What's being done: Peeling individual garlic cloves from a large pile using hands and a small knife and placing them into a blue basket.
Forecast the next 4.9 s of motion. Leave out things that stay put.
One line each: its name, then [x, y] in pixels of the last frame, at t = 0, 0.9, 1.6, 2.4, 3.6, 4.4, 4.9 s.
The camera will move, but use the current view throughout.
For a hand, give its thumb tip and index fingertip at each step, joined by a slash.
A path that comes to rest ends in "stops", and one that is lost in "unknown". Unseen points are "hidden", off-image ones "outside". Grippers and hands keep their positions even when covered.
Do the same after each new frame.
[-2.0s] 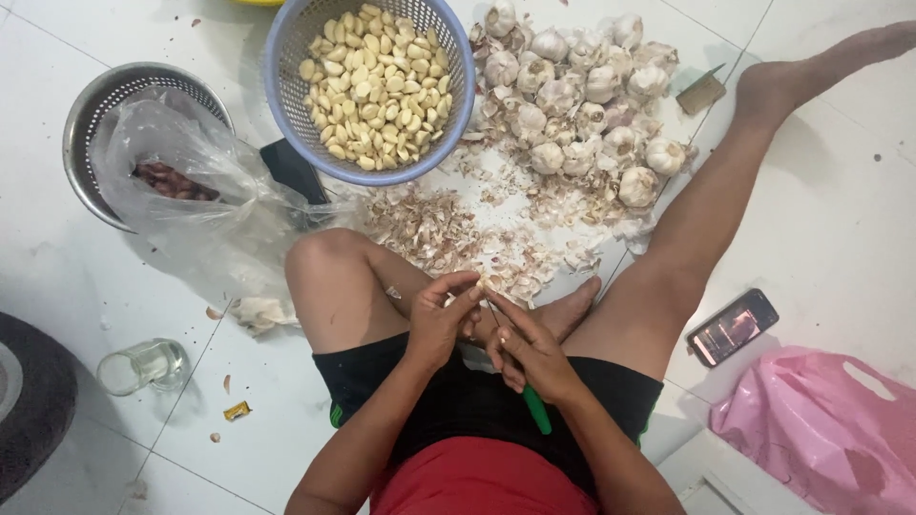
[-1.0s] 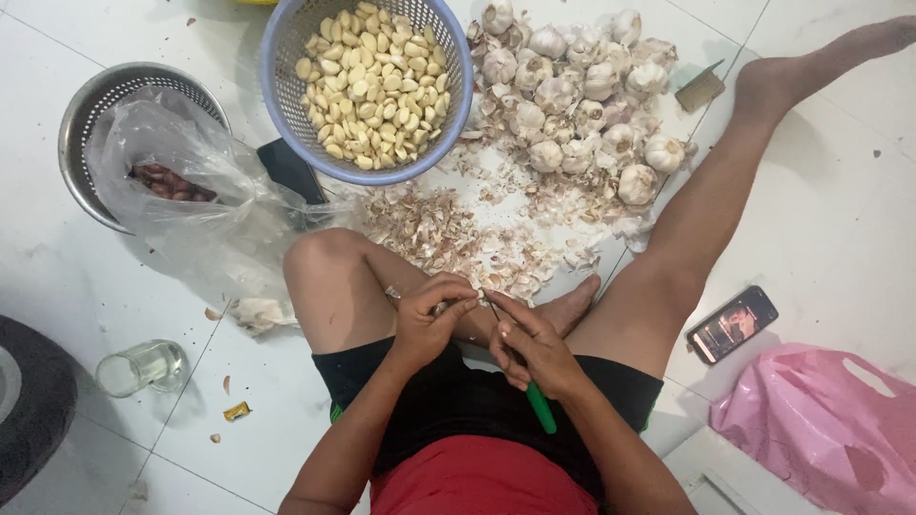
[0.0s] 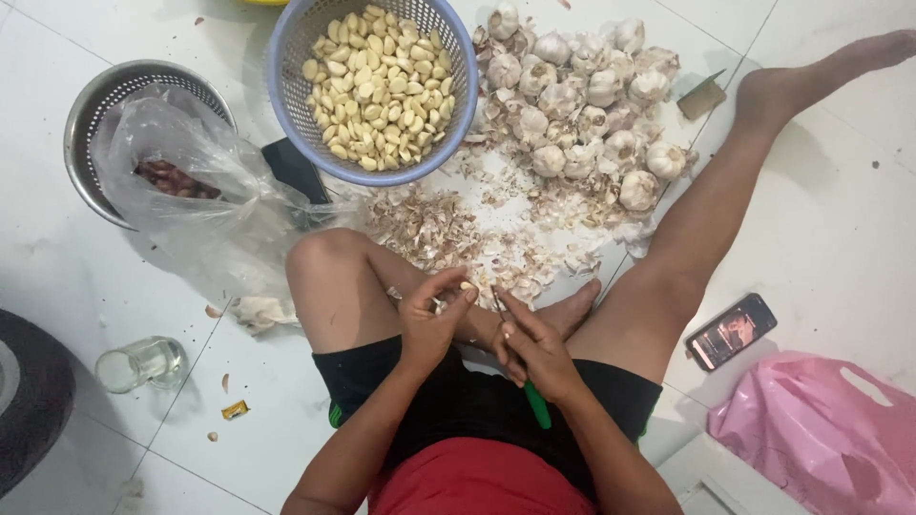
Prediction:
left hand: [477, 293]/[467, 269] [473, 302]/[477, 292] [473, 304]/[475, 294] [485, 309]/[476, 296] [430, 231]/[440, 234] [475, 281]/[473, 255] [469, 287]/[471, 261]
right hand: [507, 328]/[498, 289] [486, 344]/[480, 296] [484, 339]/[475, 296] [501, 334]/[485, 295] [509, 313]/[501, 280] [515, 323]/[509, 282] [507, 326]/[496, 288]

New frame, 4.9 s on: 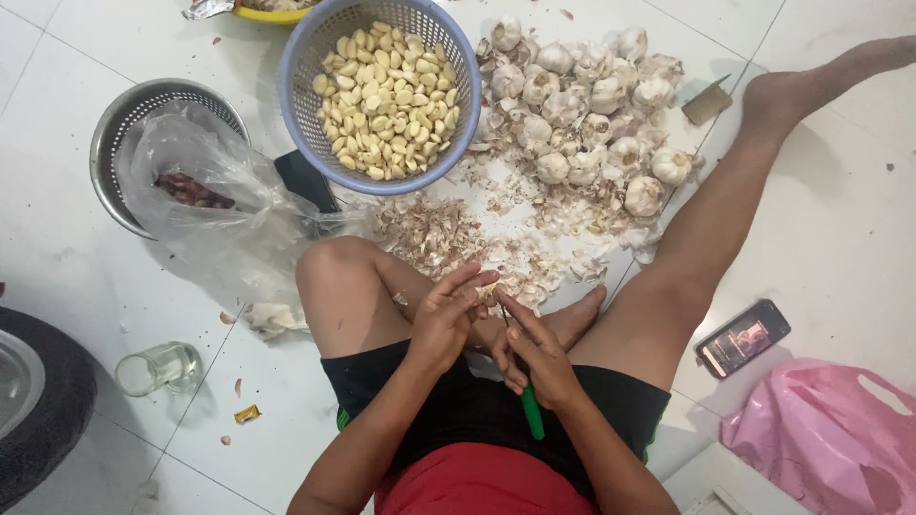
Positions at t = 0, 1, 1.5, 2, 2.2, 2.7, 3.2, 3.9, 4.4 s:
small green-handled knife: [522, 372] [520, 373] [518, 368] [516, 368] [537, 357] [514, 373] [528, 369] [521, 372] [512, 368]
plump garlic clove: [482, 292] [487, 300] [486, 295] [478, 298] [463, 287] [473, 303] [472, 295] [476, 300] [474, 303]
left hand: [473, 292]/[476, 266] [487, 307]/[480, 296] [484, 299]/[487, 287] [485, 304]/[481, 285] [465, 294]/[465, 272] [487, 314]/[481, 290] [467, 299]/[466, 276] [482, 312]/[476, 291] [473, 309]/[473, 288]
right hand: [512, 330]/[500, 293] [510, 330]/[496, 297] [513, 320]/[498, 290] [510, 317]/[499, 289] [540, 307]/[531, 279] [497, 336]/[486, 292] [511, 326]/[508, 281] [501, 335]/[490, 295] [490, 334]/[481, 298]

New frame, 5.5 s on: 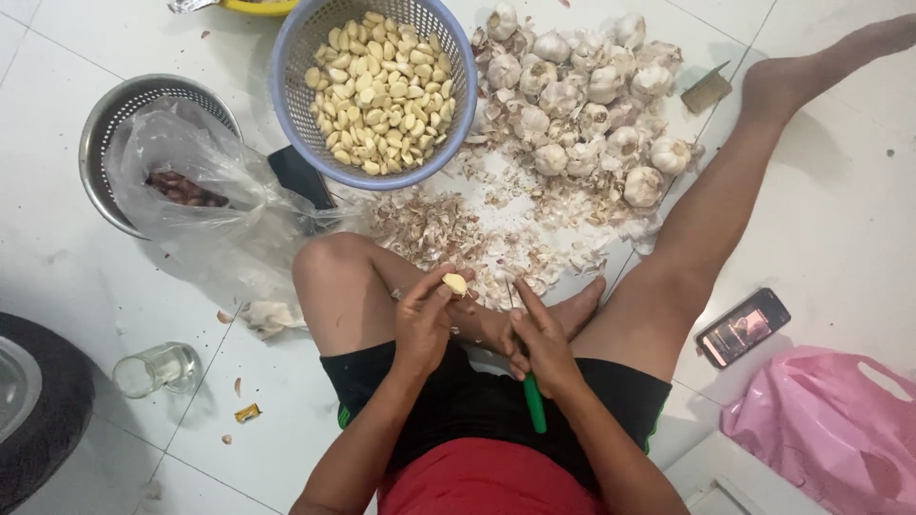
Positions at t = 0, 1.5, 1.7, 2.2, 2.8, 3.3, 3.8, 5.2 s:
small green-handled knife: [525, 362] [528, 348] [529, 356] [521, 341] [519, 337] [520, 341] [515, 336] [500, 363]
plump garlic clove: [455, 283] [474, 298] [469, 297] [487, 314] [489, 317] [489, 319] [483, 322] [458, 297]
left hand: [446, 289]/[451, 267] [473, 301]/[471, 287] [468, 303]/[466, 284] [488, 321]/[483, 301] [485, 319]/[482, 300] [482, 317]/[484, 302] [479, 310]/[478, 300] [463, 304]/[456, 288]
right hand: [515, 312]/[519, 278] [519, 304]/[515, 274] [516, 311]/[510, 277] [499, 317]/[494, 305] [498, 318]/[489, 299] [497, 328]/[492, 298] [491, 332]/[493, 322] [484, 327]/[467, 288]

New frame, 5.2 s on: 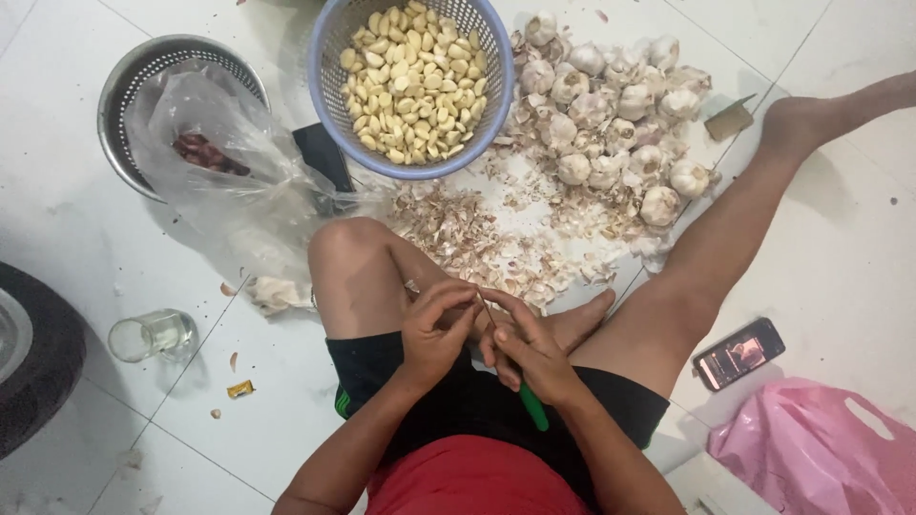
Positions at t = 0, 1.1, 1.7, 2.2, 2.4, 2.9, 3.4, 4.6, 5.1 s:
small green-handled knife: [512, 366] [511, 370] [506, 372] [506, 374] [506, 374] [508, 371] [507, 376] [514, 373] [538, 360]
left hand: [481, 304]/[476, 288] [474, 305]/[462, 280] [475, 300]/[472, 284] [472, 304]/[467, 288] [474, 304]/[469, 288] [474, 305]/[468, 292] [475, 306]/[467, 292] [477, 309]/[474, 301] [473, 271]/[470, 266]
right hand: [500, 330]/[483, 289] [496, 337]/[483, 293] [491, 336]/[478, 296] [492, 342]/[482, 295] [489, 341]/[479, 295] [495, 333]/[485, 293] [491, 338]/[481, 294] [502, 336]/[492, 299] [533, 313]/[524, 287]

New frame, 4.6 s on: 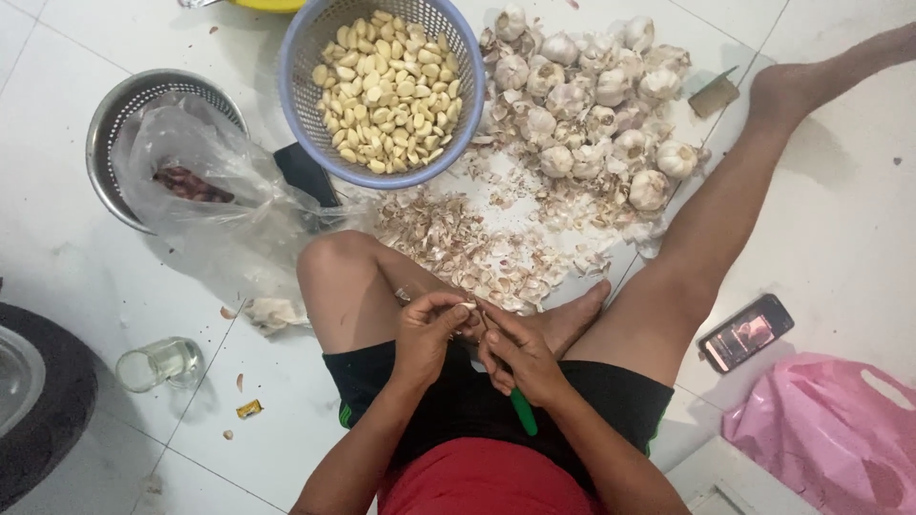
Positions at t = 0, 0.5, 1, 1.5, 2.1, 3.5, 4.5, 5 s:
small green-handled knife: [507, 372] [533, 356] [573, 348] [584, 346] [579, 347] [533, 371] [541, 371] [533, 382]
small garlic clove: hidden hidden hidden hidden [553, 269] [500, 299] [487, 298] [492, 310]
left hand: [467, 310]/[464, 302] [460, 273]/[457, 267] [573, 237]/[577, 231] [545, 230]/[541, 226] [557, 269]/[553, 264] [493, 297]/[491, 295] [495, 307]/[482, 287] [498, 319]/[496, 299]
right hand: [492, 335]/[481, 299] [524, 310]/[515, 284] [588, 302]/[579, 287] [602, 300]/[584, 293] [598, 302]/[585, 298] [532, 324]/[513, 292] [538, 331]/[525, 294] [517, 345]/[505, 305]

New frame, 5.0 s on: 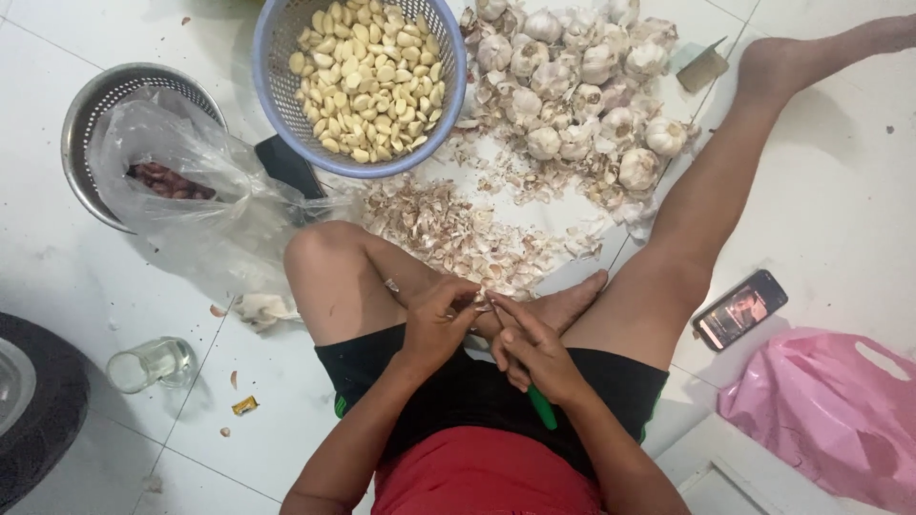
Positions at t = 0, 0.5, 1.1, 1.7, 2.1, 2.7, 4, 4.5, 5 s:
small garlic clove: [479, 298] [475, 303] [473, 298] [477, 301] [473, 297] [467, 295] [474, 292] [461, 283] [472, 293]
left hand: [486, 307]/[483, 287] [474, 305]/[477, 297] [482, 309]/[478, 289] [479, 309]/[481, 290] [479, 306]/[477, 287] [465, 302]/[466, 284] [476, 302]/[478, 281] [458, 289]/[458, 276] [474, 300]/[471, 289]
right hand: [505, 332]/[492, 292] [496, 337]/[482, 296] [518, 319]/[514, 277] [495, 339]/[486, 292] [505, 323]/[496, 286] [507, 326]/[494, 283] [501, 322]/[488, 286] [528, 311]/[523, 271] [496, 326]/[485, 286]

